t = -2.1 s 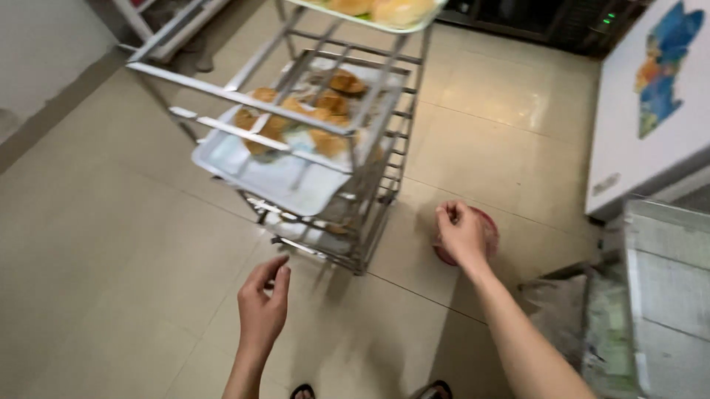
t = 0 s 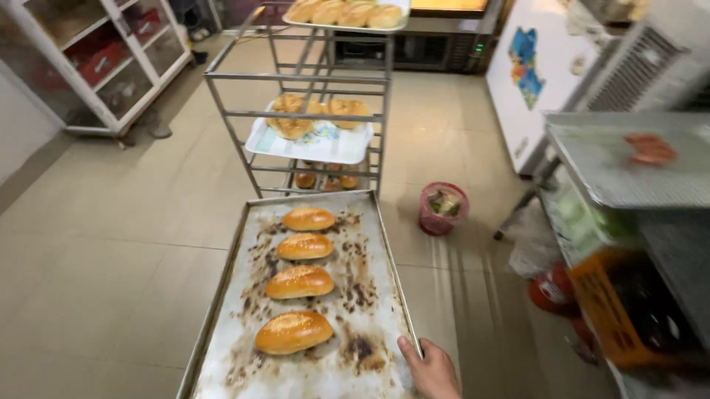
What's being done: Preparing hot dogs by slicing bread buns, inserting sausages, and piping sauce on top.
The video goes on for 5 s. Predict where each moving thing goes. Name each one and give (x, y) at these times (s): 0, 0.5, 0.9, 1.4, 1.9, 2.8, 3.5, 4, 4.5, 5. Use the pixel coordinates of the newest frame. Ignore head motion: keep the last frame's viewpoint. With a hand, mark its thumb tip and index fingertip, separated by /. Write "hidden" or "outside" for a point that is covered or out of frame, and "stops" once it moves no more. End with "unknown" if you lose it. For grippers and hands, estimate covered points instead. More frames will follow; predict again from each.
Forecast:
stained paper-lined baking tray: (305, 305) (311, 307) (343, 267) (366, 231) (386, 224) (392, 228) stops
large sesame bun: (294, 332) (303, 344) (327, 289) (340, 228) (358, 227) (357, 230) (374, 236) stops
sesame bun: (300, 282) (306, 293) (340, 254) (361, 212) (377, 211) (380, 214) (363, 216) stops
sesame bun: (304, 246) (308, 256) (350, 228) (375, 198) (391, 192) (392, 193) (393, 198) (384, 211) (384, 212) (381, 216)
sesame bun: (308, 219) (310, 227) (359, 207) (387, 186) (404, 177) (405, 176) (405, 176) (406, 180) (418, 201) (413, 196)
right hand: (402, 340)/(408, 355) (405, 351)/(409, 356) (410, 323)/(410, 337) (399, 279)/(398, 294) (414, 249)/(423, 247) (351, 252)/(367, 234) (407, 204)/(425, 200) (401, 192)/(414, 179) (408, 206)/(434, 200) (378, 198)/(384, 212)

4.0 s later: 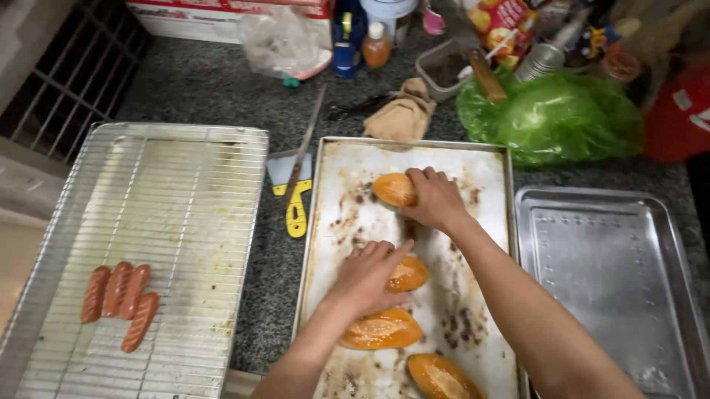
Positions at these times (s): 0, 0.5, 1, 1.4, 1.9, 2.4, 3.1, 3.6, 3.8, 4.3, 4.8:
sesame bun: (395, 274) (392, 270) (392, 281) (391, 282) (397, 258) (389, 266) (380, 268) (384, 270) (383, 272) (390, 275) (378, 281)
sesame bun: (404, 190) (455, 235) (455, 243) stops
long bread knife: (304, 146) (306, 142) (307, 182) (301, 234) (393, 264) (389, 261) (382, 261) (383, 278) (385, 270) (389, 286) (382, 274)
left hand: (405, 302)/(411, 246) (298, 193)/(292, 171) (295, 247)/(296, 237) (287, 319)/(301, 312) (387, 344)/(375, 342) (382, 339)/(372, 337) (378, 337)/(367, 334) (382, 357)/(368, 352) (384, 348)/(373, 348) (382, 373)/(367, 359) (380, 351)/(371, 346)
right hand: (400, 212)/(407, 173) (437, 249)/(472, 211) (372, 254)/(387, 260) (376, 258)/(383, 261) (440, 218)/(385, 215) (418, 222)/(373, 223) (408, 223)/(365, 224) (410, 222)/(369, 224) (410, 224)/(371, 228) (417, 221)/(378, 223) (406, 224)/(365, 225)

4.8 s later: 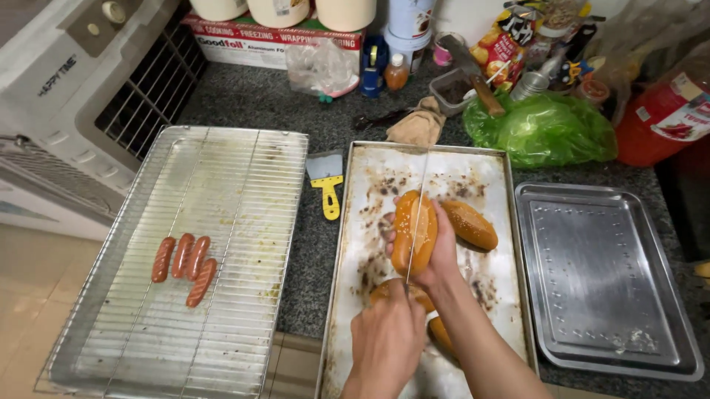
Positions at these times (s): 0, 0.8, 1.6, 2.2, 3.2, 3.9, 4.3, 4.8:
sesame bun: (403, 297) (403, 297) (403, 297) (403, 297) (425, 244) stops
sesame bun: (414, 233) (422, 223) (398, 215) (364, 223) stops
long bread knife: (415, 233) (411, 265) (324, 342) (342, 286) (405, 239) (425, 232) (425, 237) (428, 238)
left hand: (413, 299)/(404, 299) (411, 325)/(395, 316) (322, 382)/(318, 365) (335, 354)/(326, 328) (402, 305)/(391, 290) (422, 299)/(411, 300) (424, 308)/(411, 302) (424, 309)/(411, 305)
right hand: (430, 199)/(397, 201) (434, 190)/(407, 194) (414, 188)/(395, 198) (389, 235)/(397, 241) (448, 211)/(411, 214) (444, 207)/(410, 209) stops

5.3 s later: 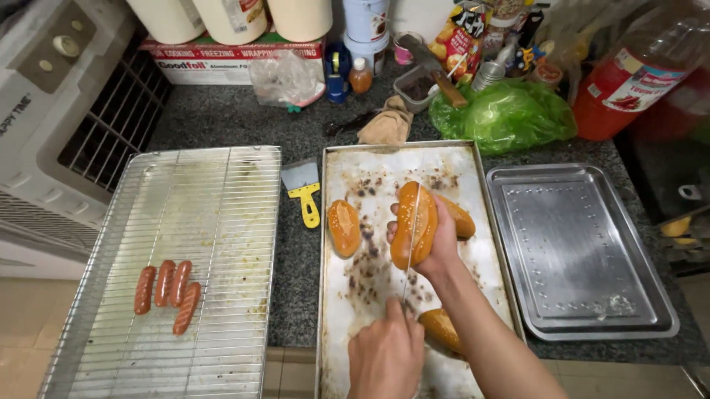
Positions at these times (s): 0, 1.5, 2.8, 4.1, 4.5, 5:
sesame bun: (414, 225) (417, 205) (376, 226) stops
sesame bun: (448, 216) (448, 216) (435, 226) (416, 228) (414, 234) (418, 229)
long bread knife: (409, 253) hidden (381, 264) (420, 218) (415, 230) (419, 230)
right hand: (427, 195)/(397, 194) (431, 177)/(417, 186) (427, 205)/(438, 207) (435, 191)/(397, 200) (428, 196)/(394, 206) (432, 192)/(402, 203)

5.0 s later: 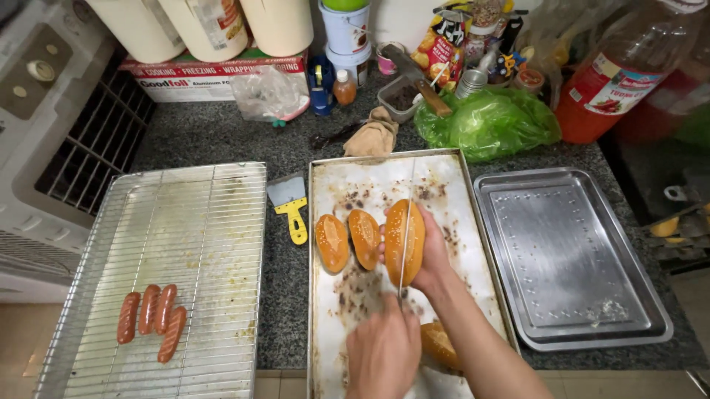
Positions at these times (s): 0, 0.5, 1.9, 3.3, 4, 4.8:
large sesame bun: (446, 345) (446, 345) (446, 345) (453, 313) (457, 260) (444, 260)
sesame bun: (404, 242) (404, 241) (413, 231) (399, 234) stops
long bread knife: (405, 242) (404, 244) (354, 324) (387, 294) (460, 251) (441, 278)
left hand: (410, 309)/(395, 309) (406, 314)/(395, 316) (345, 385)/(342, 361) (379, 351)/(377, 333) (452, 319)/(436, 303) (442, 335)/(427, 337)
right hand: (416, 202)/(387, 215) (415, 201)/(387, 211) (422, 198)/(410, 212) (459, 280)/(435, 281) (469, 216)/(430, 219) (454, 216)/(424, 221)

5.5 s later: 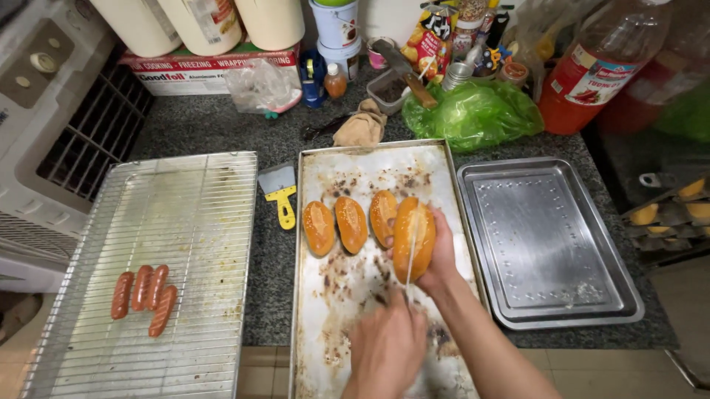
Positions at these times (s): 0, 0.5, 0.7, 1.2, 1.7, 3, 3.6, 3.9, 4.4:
large sesame bun: (413, 239) (418, 236) (412, 239) (419, 232) (424, 226) (349, 289) (322, 293) (314, 297) (309, 301)
long bread knife: (410, 257) (412, 272) (410, 255) (409, 278) (411, 280) (267, 282) stops
left hand: (412, 305)/(401, 307) (414, 321)/(400, 320) (416, 304)/(405, 309) (410, 328)/(399, 323) (411, 335)/(396, 329) (352, 296)/(334, 257) (321, 302)/(310, 252) (307, 300)/(292, 267) (190, 318)/(169, 320)
right hand: (429, 203)/(401, 210) (431, 201)/(406, 208) (427, 202)/(403, 209) (429, 200)/(404, 207) (434, 196)/(411, 200) (359, 276)/(362, 257) (328, 292)/(339, 259) (325, 293)/(334, 262) (316, 291)/(326, 265)

